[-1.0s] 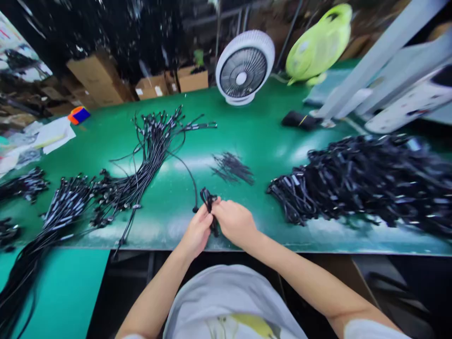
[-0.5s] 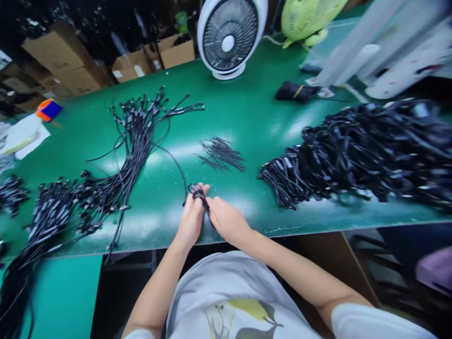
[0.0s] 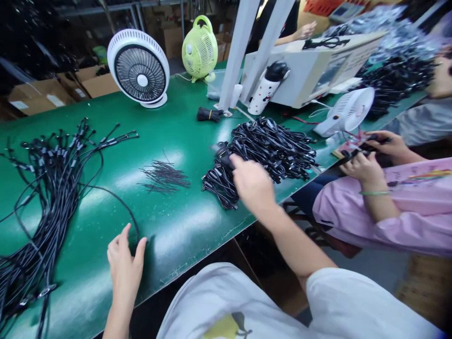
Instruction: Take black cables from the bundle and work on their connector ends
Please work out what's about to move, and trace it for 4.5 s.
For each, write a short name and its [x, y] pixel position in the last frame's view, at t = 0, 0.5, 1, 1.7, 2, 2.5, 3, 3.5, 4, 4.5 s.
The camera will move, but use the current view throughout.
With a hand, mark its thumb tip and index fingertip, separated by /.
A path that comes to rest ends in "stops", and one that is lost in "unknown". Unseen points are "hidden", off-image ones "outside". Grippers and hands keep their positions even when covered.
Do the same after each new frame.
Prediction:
black cable: hidden hidden hidden outside outside [149, 282] [153, 274] [132, 268] [82, 297] [129, 299]
left hand: [147, 236]/[132, 224] [129, 249]/[126, 235] [29, 269]/[24, 271] unknown
right hand: [233, 173]/[230, 159] [203, 192]/[198, 181] [139, 275]/[140, 273] outside [71, 262]/[49, 278] [161, 263]/[168, 246] [214, 221]/[203, 212] [196, 287]/[193, 285] [196, 218]/[192, 216] [140, 290]/[150, 290]

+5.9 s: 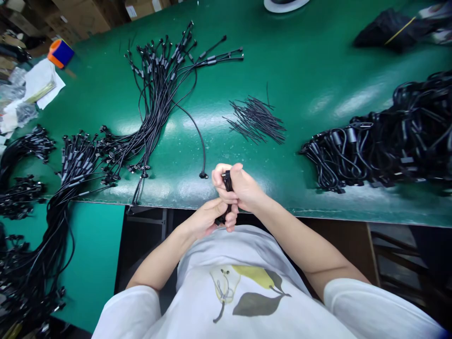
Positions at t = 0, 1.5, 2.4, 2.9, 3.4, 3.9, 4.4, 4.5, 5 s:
black cable: [226, 196] [204, 183] [204, 173] [210, 174] [213, 186] [209, 169] [211, 190] [219, 195] [216, 174]
left hand: [230, 203]/[234, 212] [205, 186]/[210, 194] [207, 178]/[213, 171] [211, 178]/[218, 176] [222, 190]/[219, 194] [209, 177]/[212, 169] [206, 183]/[218, 177] [210, 194]/[222, 194] [217, 189]/[219, 174]
right hand: [234, 162]/[220, 183] [251, 115]/[246, 117] [211, 178]/[210, 185] [211, 189]/[210, 187] [219, 195]/[223, 193] unknown

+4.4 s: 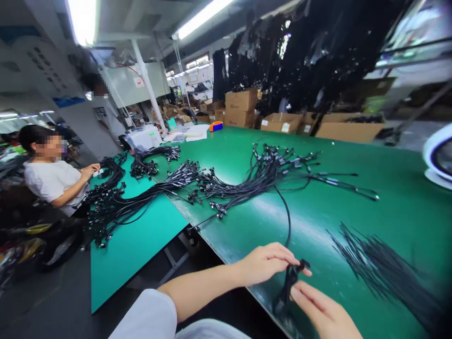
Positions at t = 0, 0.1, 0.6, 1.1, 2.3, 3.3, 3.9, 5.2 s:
black cable: [289, 284] [301, 299] [307, 273] [321, 273] [308, 283] hidden hidden hidden
black cable: [283, 202] [283, 202] [283, 202] [283, 202] [283, 202] [284, 201] [252, 184] [257, 230]
left hand: [288, 272]/[309, 279] [296, 286]/[311, 300] [306, 289]/[308, 279] [313, 291]/[310, 265] [306, 284]/[312, 272] [271, 243]/[273, 243] [231, 194]/[231, 198] [243, 228]/[248, 240]
right hand: [291, 285]/[291, 298] [296, 284]/[296, 299] [311, 282]/[310, 289] [328, 280]/[318, 291] [320, 305]/[313, 291] outside [270, 165]/[272, 168] [290, 216]/[293, 220]

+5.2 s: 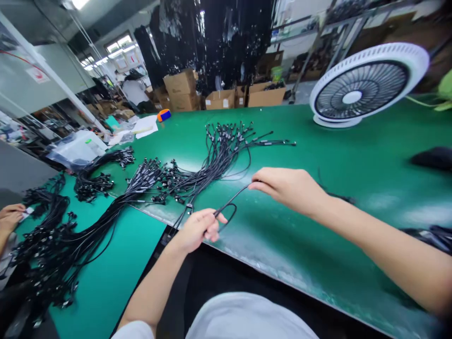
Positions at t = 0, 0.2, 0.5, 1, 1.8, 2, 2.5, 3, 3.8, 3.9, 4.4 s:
black cable: [229, 203] [229, 205] [225, 200] [264, 208] [259, 215] [262, 222] [271, 238] [291, 231] [292, 230] [295, 233] [309, 233]
left hand: [216, 213]/[224, 220] [206, 204]/[211, 212] [199, 198]/[207, 200] [253, 217]/[253, 224] [245, 216]/[246, 230] [252, 224]/[253, 241] [261, 245]/[263, 258] [282, 246]/[279, 261] [283, 246]/[282, 262] [282, 244]/[279, 259] [285, 247]/[288, 251]
right hand: [250, 185]/[253, 186] [275, 191]/[272, 190] [308, 196]/[296, 194] [257, 228]/[259, 233] [265, 207]/[262, 221] [268, 209]/[263, 224] [258, 217]/[255, 220] [274, 205]/[264, 214] [286, 199]/[275, 219] [284, 202]/[277, 216] [289, 211]/[280, 224]

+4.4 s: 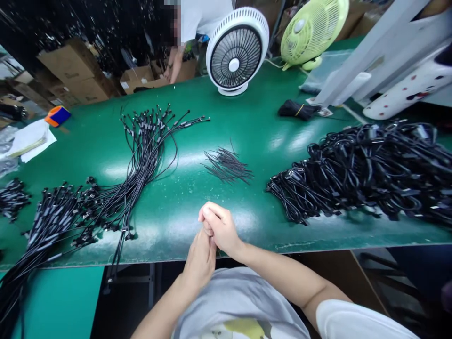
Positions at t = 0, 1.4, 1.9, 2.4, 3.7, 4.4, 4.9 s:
black cable: [210, 235] [183, 210] [197, 229] [199, 225] [190, 224] [190, 216] [212, 207]
left hand: [213, 235]/[219, 234] [185, 216]/[190, 205] [200, 235]/[204, 233] [204, 235]/[203, 234] [189, 222]/[198, 218] [195, 228]/[196, 211] [219, 225]/[213, 204]
right hand: [202, 207]/[201, 219] [195, 222]/[194, 226] unknown

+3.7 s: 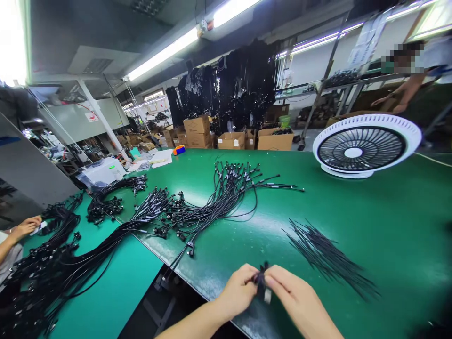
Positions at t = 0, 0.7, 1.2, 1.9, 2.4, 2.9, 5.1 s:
black cable: [262, 282] [266, 273] [297, 284] hidden hidden hidden hidden
left hand: [260, 280]/[272, 285] [271, 290]/[272, 274] [308, 313]/[296, 284] unknown
right hand: [266, 274]/[270, 291] [273, 279]/[272, 288] [306, 301]/[289, 280] unknown

